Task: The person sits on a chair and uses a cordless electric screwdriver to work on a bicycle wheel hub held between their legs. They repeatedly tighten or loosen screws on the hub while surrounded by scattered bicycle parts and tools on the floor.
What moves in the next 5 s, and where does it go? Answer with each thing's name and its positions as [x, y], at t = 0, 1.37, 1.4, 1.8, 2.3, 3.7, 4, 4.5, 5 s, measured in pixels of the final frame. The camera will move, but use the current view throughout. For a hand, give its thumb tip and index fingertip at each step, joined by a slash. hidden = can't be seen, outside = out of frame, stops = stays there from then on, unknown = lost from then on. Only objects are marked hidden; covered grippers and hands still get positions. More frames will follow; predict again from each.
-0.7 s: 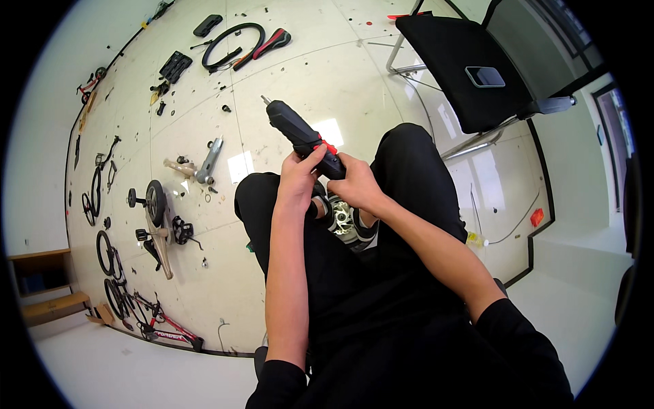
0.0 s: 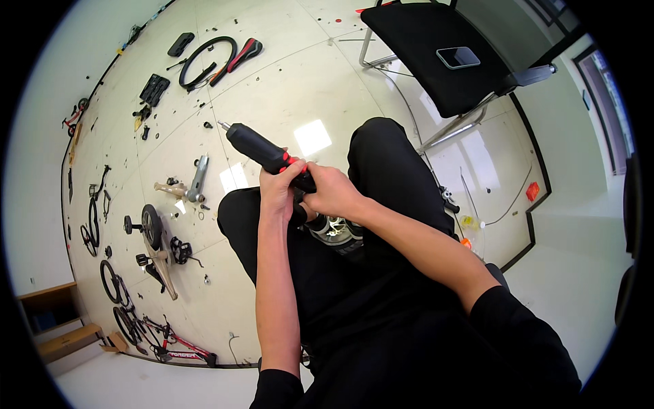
black and red cordless screwdriver: [271, 156] [285, 157] [283, 158] [279, 158] [272, 162] [289, 165] [286, 165] [289, 165] [283, 165]
left hand: [303, 161]/[287, 148] [277, 165]/[291, 145] [276, 167]/[291, 144] [278, 169]/[288, 143] [254, 153]/[284, 151] [278, 153]/[290, 154] [278, 154]/[287, 154] [280, 154]/[289, 154] [266, 152]/[285, 151]
right hand: [313, 194]/[309, 177] [304, 161]/[300, 190] [304, 164]/[300, 190] [299, 178]/[298, 191] [290, 193]/[301, 189] [301, 168]/[296, 189] [301, 168]/[297, 185] [301, 169]/[296, 185] [291, 170]/[294, 193]

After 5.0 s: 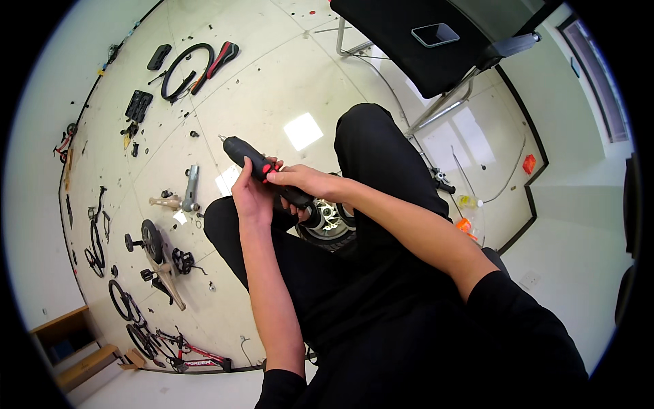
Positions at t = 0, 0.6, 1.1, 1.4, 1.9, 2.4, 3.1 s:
left hand: [244, 158]/[265, 155] [244, 163]/[262, 152] [271, 179]/[262, 146] [279, 176]/[264, 150] [273, 169]/[266, 150] [267, 172]/[261, 143] [282, 179]/[263, 154]
right hand: [270, 173]/[278, 195] [270, 190]/[274, 189] [278, 173]/[281, 194] [283, 170]/[284, 195] [283, 164]/[275, 190] [278, 173]/[276, 189] [283, 193]/[291, 192]

